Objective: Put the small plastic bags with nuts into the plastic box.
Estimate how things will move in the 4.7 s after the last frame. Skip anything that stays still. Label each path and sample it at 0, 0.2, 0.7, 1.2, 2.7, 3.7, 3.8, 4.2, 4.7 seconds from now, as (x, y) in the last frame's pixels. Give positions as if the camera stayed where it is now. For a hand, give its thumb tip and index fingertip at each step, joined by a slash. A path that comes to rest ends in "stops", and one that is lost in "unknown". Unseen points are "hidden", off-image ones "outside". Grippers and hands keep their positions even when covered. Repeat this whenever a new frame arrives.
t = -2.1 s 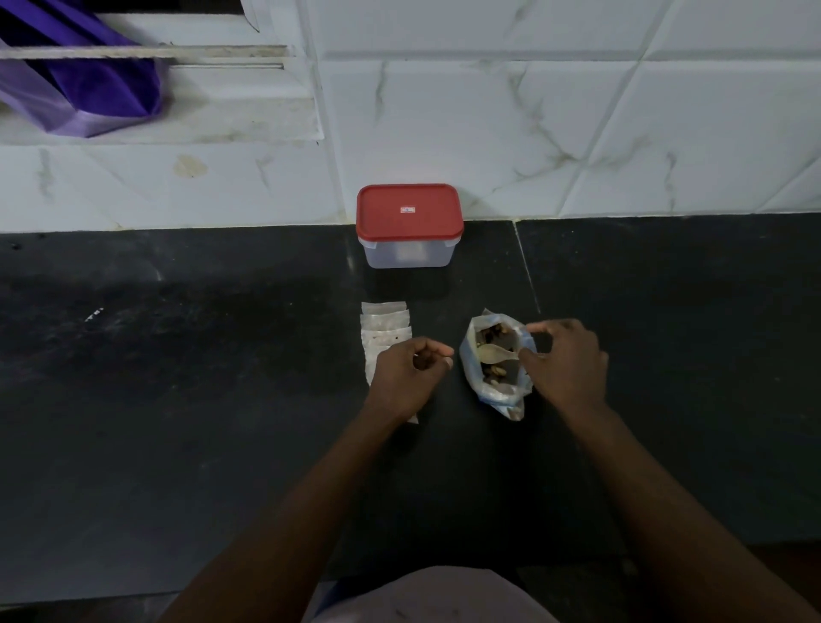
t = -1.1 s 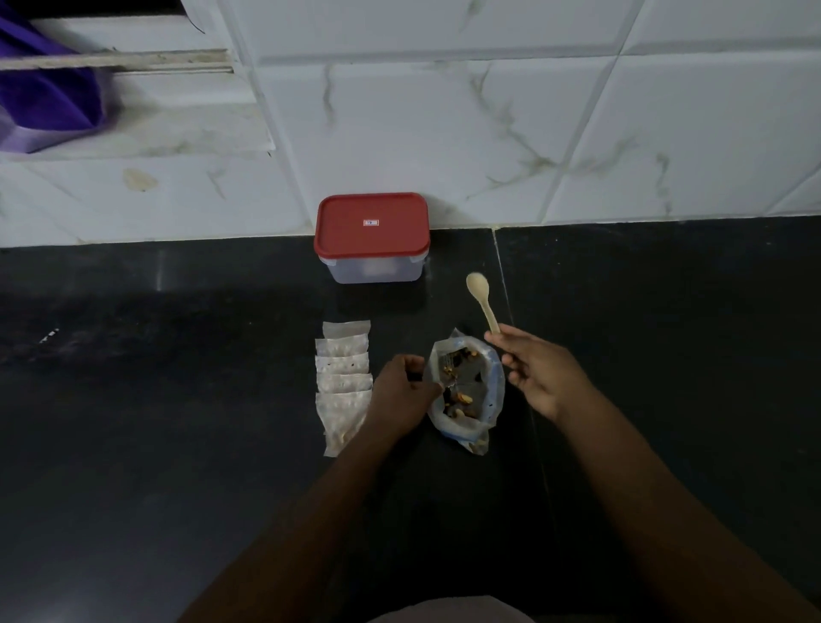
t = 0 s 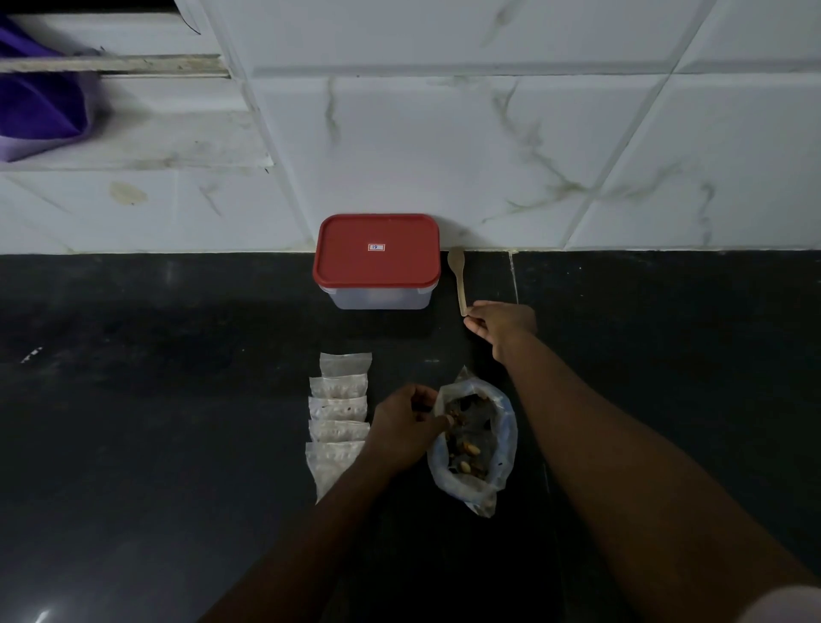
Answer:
large blue-zip bag of nuts: (472, 441) (472, 443) (475, 456) (487, 489) (463, 529) (473, 526) (474, 518) (476, 524) (493, 553)
left hand: (447, 417)/(438, 398) (447, 417)/(438, 399) (443, 407)/(443, 406) (444, 438)/(450, 420) (420, 448)/(425, 428) (405, 428)/(408, 423) (416, 425)/(416, 419) (437, 421)/(440, 418) (457, 430)/(468, 438)
right hand: (466, 311)/(470, 307) (471, 320)/(475, 314) (503, 400)/(507, 394) (503, 431)/(507, 422) (512, 458)/(491, 438) (536, 449)/(544, 446) (525, 446)/(535, 435) (504, 417)/(501, 426) (500, 437)/(501, 427)

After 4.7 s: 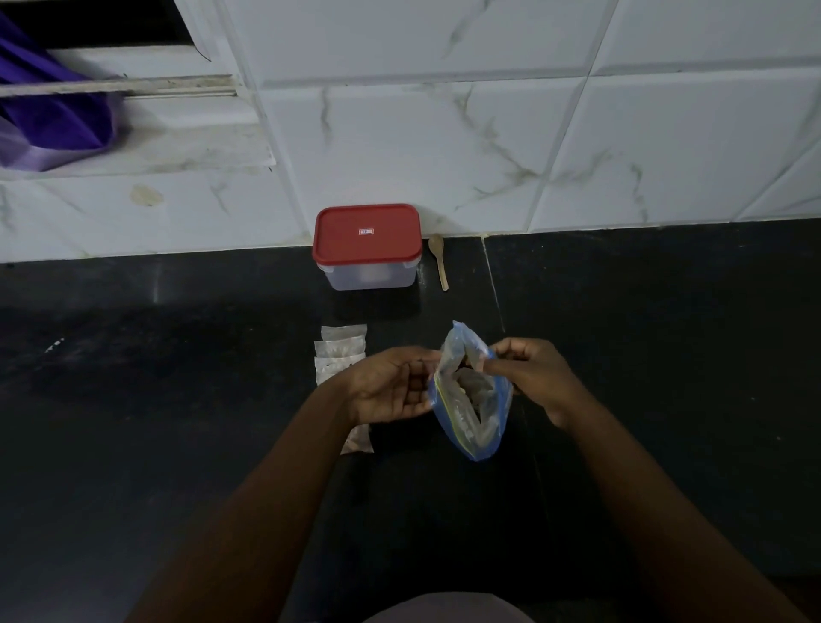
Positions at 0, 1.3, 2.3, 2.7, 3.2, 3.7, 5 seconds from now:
large blue-zip bag of nuts: (470, 392) (455, 385) (439, 372) (428, 357) (431, 354) (446, 354) (432, 342)
left hand: (443, 357)/(453, 370) (431, 352)/(429, 338) (428, 304)/(432, 332) (410, 283)/(411, 310) (427, 287)/(429, 310) (445, 351)/(441, 346) (436, 351)/(424, 352)
right hand: (479, 368)/(480, 360) (493, 339)/(495, 327) (492, 378)/(488, 363) (483, 384)/(481, 365) (481, 372)/(483, 349) (486, 308)/(477, 300) (472, 375)/(477, 361)

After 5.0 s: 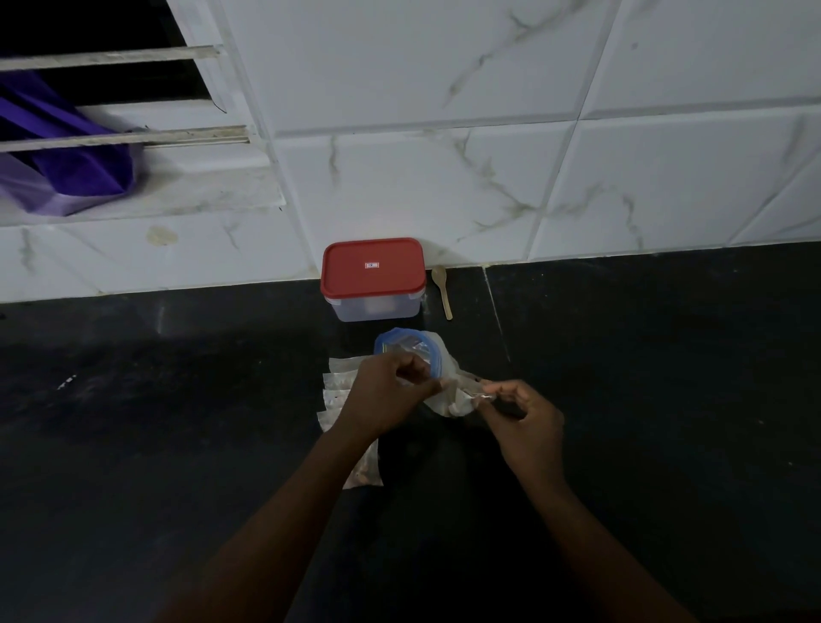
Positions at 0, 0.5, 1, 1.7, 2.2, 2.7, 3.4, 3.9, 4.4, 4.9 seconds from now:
large blue-zip bag of nuts: (439, 372) (444, 369) (450, 373) (458, 379) (448, 384) (472, 382) (452, 429) (449, 435) stops
left hand: (443, 382)/(432, 383) (407, 327)/(410, 334) (420, 327)/(414, 339) (456, 375)/(441, 329) (428, 364)/(425, 360) (451, 389)/(452, 376) (414, 384)/(421, 372) (402, 384)/(401, 379) (395, 380)/(394, 373) (420, 387)/(422, 362)
right hand: (480, 405)/(484, 391) (496, 419)/(499, 412) (502, 423)/(503, 420) (481, 356)/(478, 350) (500, 352)/(495, 342) (523, 378)/(514, 363) (491, 414)/(474, 385) (476, 409)/(502, 358) (468, 416)/(480, 367) (494, 418)/(487, 385)

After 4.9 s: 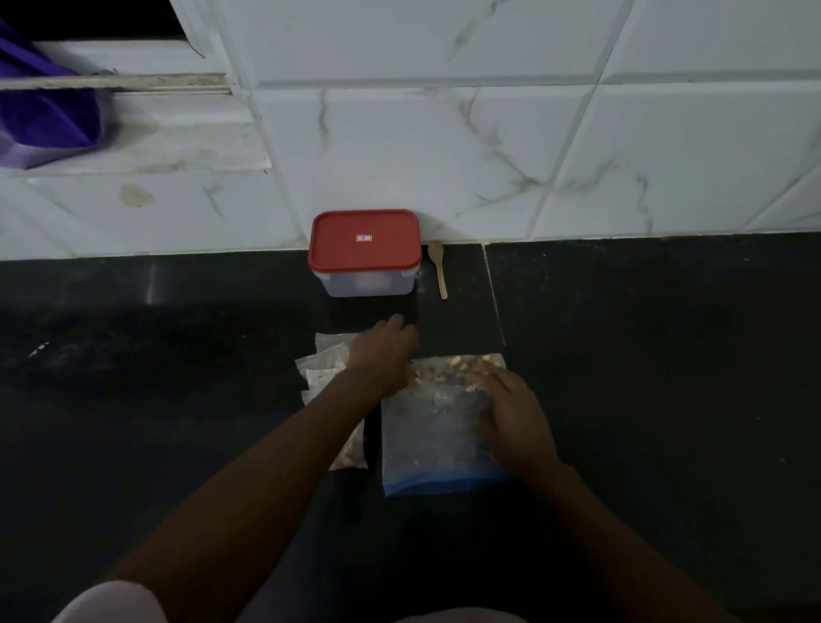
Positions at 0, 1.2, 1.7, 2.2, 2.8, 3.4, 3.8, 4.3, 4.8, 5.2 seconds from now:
large blue-zip bag of nuts: (440, 424) (450, 420) (450, 420) (459, 422) (459, 420) (459, 416) (456, 411) (456, 409) (458, 404) (456, 402)
left hand: (410, 369)/(414, 344) (442, 485)/(445, 464) (438, 508)/(444, 488) (440, 479)/(450, 457) (438, 486)/(438, 478) (441, 471)/(436, 467) (436, 456)/(438, 446) (441, 459)/(446, 438) (439, 444)/(443, 436) (434, 448)/(439, 423)
right hand: (485, 405)/(480, 369) (484, 486)/(473, 460) (482, 495)/(475, 476) (481, 485)/(476, 479) (496, 478)/(481, 468) (490, 478)/(482, 465) (493, 458)/(483, 455) (493, 453)/(485, 447) (493, 444)/(483, 436) (498, 433)/(487, 429)

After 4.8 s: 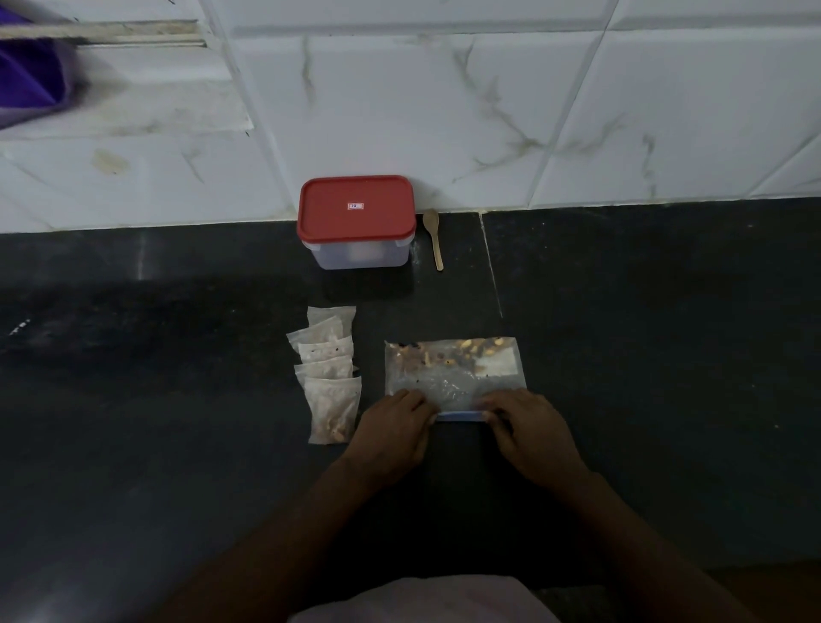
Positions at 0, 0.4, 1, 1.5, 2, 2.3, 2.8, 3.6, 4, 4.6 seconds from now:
left hand: (435, 417)/(440, 408) (431, 421)/(436, 395) (429, 403)/(433, 393) (421, 393)/(426, 375) (421, 415)/(434, 373) (439, 404)/(438, 358) (442, 412)/(437, 362) (442, 409)/(437, 360) (426, 397)/(434, 360) (431, 396)/(437, 370)
right hand: (490, 415)/(480, 408) (495, 405)/(484, 401) (483, 407)/(477, 397) (490, 388)/(480, 380) (492, 390)/(477, 354) (485, 399)/(468, 364) (482, 400)/(466, 363) (482, 399)/(465, 364) (489, 397)/(469, 359) (485, 386)/(473, 376)

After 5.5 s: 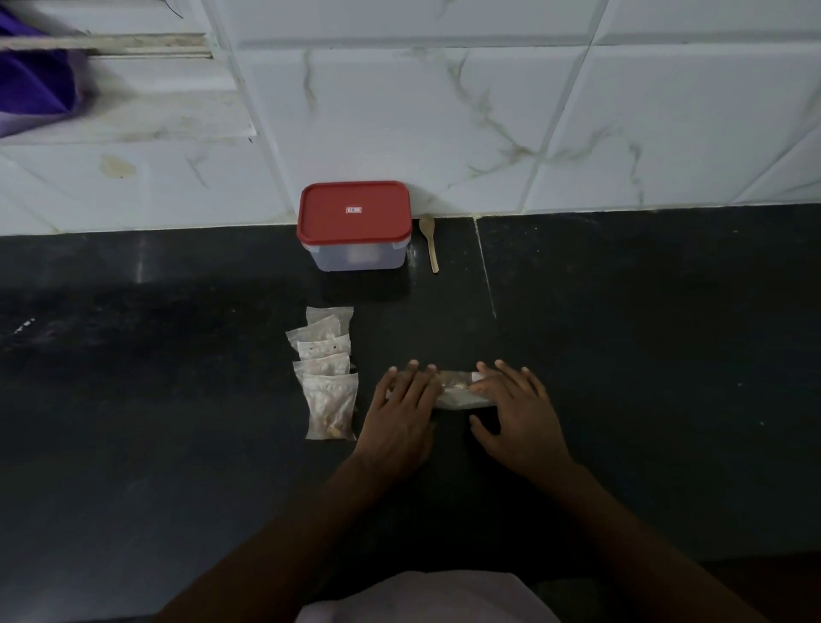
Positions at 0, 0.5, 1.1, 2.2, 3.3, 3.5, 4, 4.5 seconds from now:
large blue-zip bag of nuts: (455, 389) (449, 408) (450, 400) (479, 359) (487, 343) stops
left hand: (433, 428)/(433, 382) (440, 451)/(432, 409) (435, 417)/(431, 374) (465, 349)/(478, 315) (453, 352)/(454, 322) (423, 358)/(423, 333) (354, 331)/(357, 319) (313, 320)/(308, 305)
right hand: (472, 419)/(472, 385) (482, 420)/(477, 400) (463, 425)/(469, 377) (475, 398)/(503, 353) (460, 381)/(469, 339) (440, 380)/(443, 342) (407, 335)/(400, 322) (369, 307)/(369, 297)

